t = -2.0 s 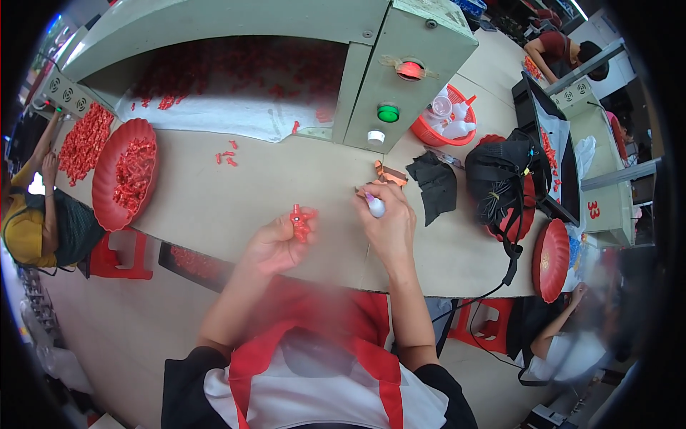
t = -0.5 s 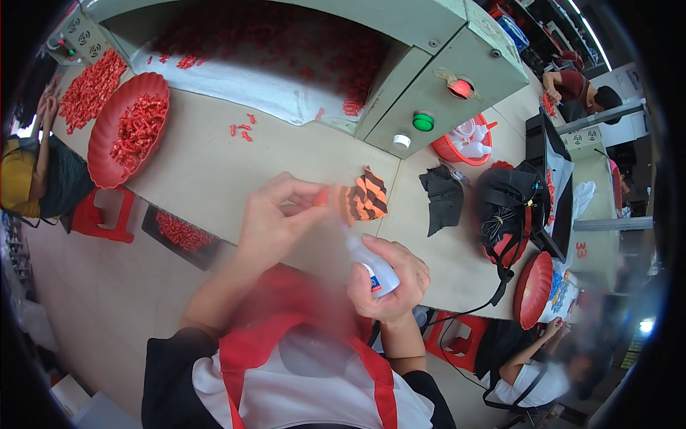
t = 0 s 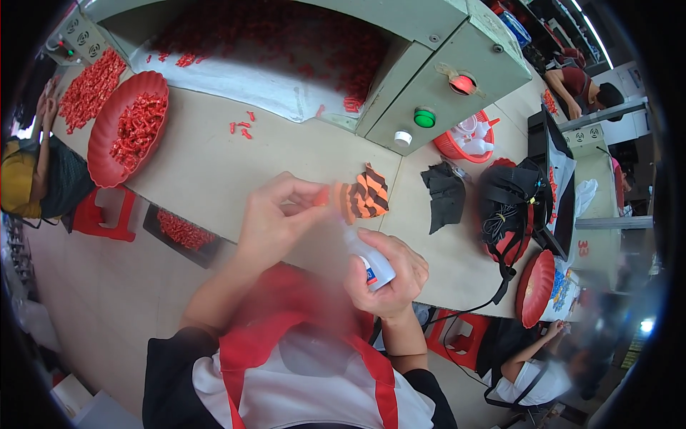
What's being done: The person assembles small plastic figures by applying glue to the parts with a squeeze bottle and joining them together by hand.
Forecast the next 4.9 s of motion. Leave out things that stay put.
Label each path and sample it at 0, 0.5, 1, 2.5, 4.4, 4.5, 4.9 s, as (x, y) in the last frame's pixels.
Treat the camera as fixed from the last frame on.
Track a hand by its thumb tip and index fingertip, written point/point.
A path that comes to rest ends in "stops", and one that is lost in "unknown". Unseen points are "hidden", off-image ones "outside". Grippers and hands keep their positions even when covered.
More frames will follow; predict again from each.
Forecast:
white glue squeeze bottle: (369, 263) (368, 263) hidden (290, 146) (353, 227) stops
red plastic figure: (319, 197) (319, 198) (320, 199) (240, 185) (305, 200) stops
left hand: (327, 208)/(324, 194) (323, 212)/(321, 193) (324, 212)/(321, 195) (245, 195)/(240, 184) (305, 208)/(304, 187) stops

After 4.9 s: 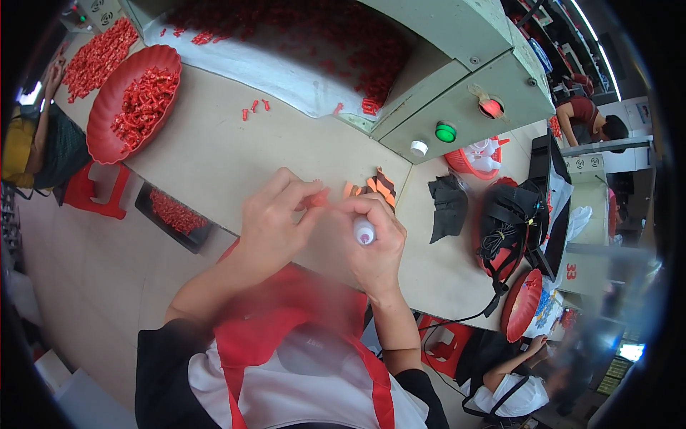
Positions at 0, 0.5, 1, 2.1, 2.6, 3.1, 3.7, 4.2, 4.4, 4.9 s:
white glue squeeze bottle: (363, 231) (361, 228) (362, 230) (352, 237) (330, 243) (331, 242) (334, 241) (342, 236) (331, 235) (338, 226)
left hand: (316, 207)/(320, 185) (314, 205)/(317, 182) (314, 198)/(318, 177) (307, 206)/(319, 181) (304, 205)/(313, 180) (303, 204)/(313, 181) (305, 210)/(316, 181) (303, 211)/(321, 179) (292, 211)/(309, 181) (300, 209)/(306, 181)
right hand: (340, 216)/(346, 207) (338, 212)/(344, 205) (339, 216)/(343, 203) (312, 226)/(339, 184) (310, 224)/(328, 188) (311, 221)/(329, 187) (310, 219)/(331, 188) (314, 214)/(339, 183) (310, 218)/(327, 186) (315, 213)/(323, 187)

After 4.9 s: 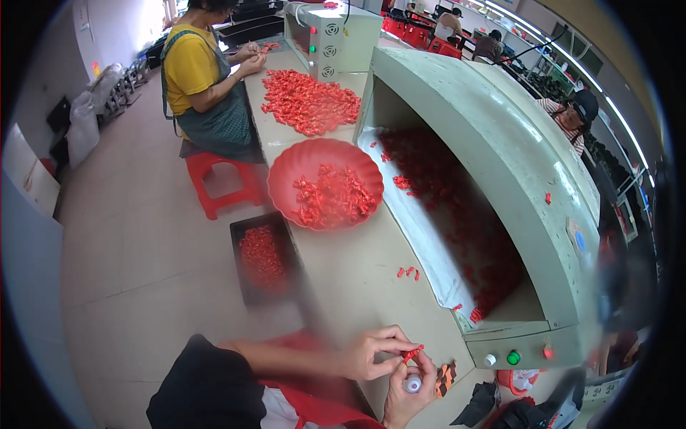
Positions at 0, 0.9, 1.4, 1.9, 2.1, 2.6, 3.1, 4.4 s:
white glue squeeze bottle: (412, 383) (411, 379) (411, 381) (415, 382) (417, 385) (419, 394) (419, 400) (415, 412)
red plastic figure: (411, 354) (409, 351) (411, 353) (415, 354) (418, 357) (422, 365) (422, 366) (421, 388)
right hand: (402, 367)/(421, 354) (401, 365)/(418, 352) (402, 366)/(420, 354) (406, 367)/(424, 355) (408, 370)/(426, 358) (408, 374)/(432, 363) (410, 378)/(441, 374) (416, 393)/(438, 383)

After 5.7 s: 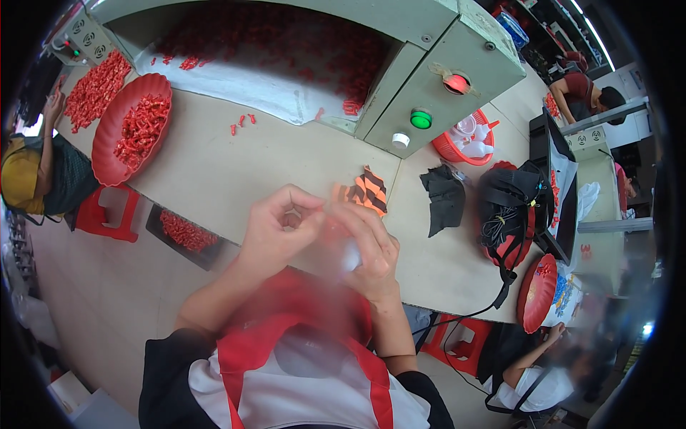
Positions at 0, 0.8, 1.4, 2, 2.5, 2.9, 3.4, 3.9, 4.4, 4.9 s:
white glue squeeze bottle: (349, 256) (351, 261) (352, 262) (353, 260) (356, 262) (357, 247) (392, 221) stops
red plastic figure: (331, 225) (331, 225) (332, 227) (333, 225) (337, 224) (360, 212) (384, 200) (379, 197) stops
left hand: (320, 215)/(318, 206) (318, 219)/(321, 204) (321, 218)/(321, 209) (318, 221)/(322, 207) (319, 225)/(324, 211) (323, 208)/(324, 196) (374, 184)/(372, 177) (368, 188)/(369, 182) stops
right hand: (332, 235)/(336, 207) (333, 237)/(338, 209) (333, 236)/(338, 209) (336, 235)/(339, 207) (339, 235)/(344, 207) (339, 226)/(344, 196) (376, 202)/(390, 181) (372, 202)/(386, 180) stops

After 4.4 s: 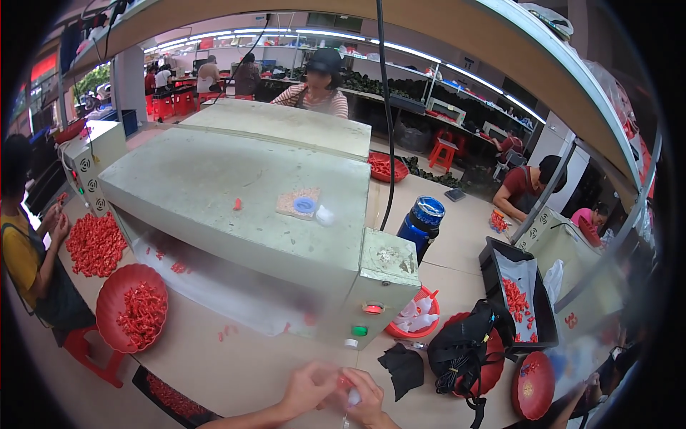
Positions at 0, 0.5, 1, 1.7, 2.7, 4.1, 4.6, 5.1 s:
white glue squeeze bottle: (354, 397) (354, 397) (354, 397) (354, 395) (352, 400) (360, 400) (330, 414) (338, 416)
red plastic figure: (343, 382) (343, 382) (343, 382) (344, 380) (339, 381) (339, 380) (312, 398) (317, 405)
left hand: (334, 378)/(334, 371) (335, 378)/(336, 372) (335, 378)/(335, 372) (336, 377)/(336, 370) (333, 376)/(334, 370) (332, 381)/(331, 363) (307, 403)/(306, 385) (310, 393)/(315, 393)
right hand: (336, 388)/(344, 372) (338, 387)/(346, 370) (338, 387)/(345, 370) (339, 386)/(345, 369) (339, 388)/(346, 370) (338, 392)/(352, 369) (305, 411)/(317, 384) (311, 411)/(323, 385)

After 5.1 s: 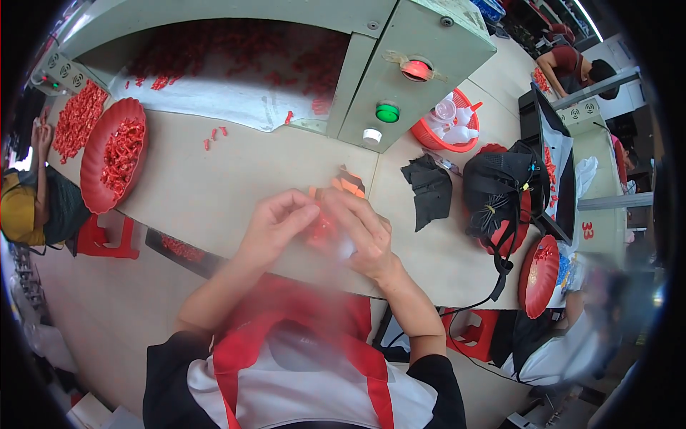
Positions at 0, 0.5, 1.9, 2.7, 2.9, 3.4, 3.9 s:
white glue squeeze bottle: (345, 247) (345, 233) (347, 193) (390, 226) (393, 229) (357, 264) (357, 266)
red plastic figure: hidden hidden (225, 110) (309, 210) (304, 204) (283, 207) (288, 209)
left hand: (310, 210)/(317, 211) (147, 142)/(142, 130) (217, 115)/(221, 96) (295, 215)/(311, 189) (292, 210)/(306, 186) (273, 213)/(282, 184) (273, 208)/(290, 184)
right hand: (312, 237)/(328, 198) (313, 234)/(327, 191) (340, 206)/(350, 184) (390, 233)/(396, 206) (391, 239)/(399, 216) (342, 269)/(366, 239) (337, 269)/(363, 241)

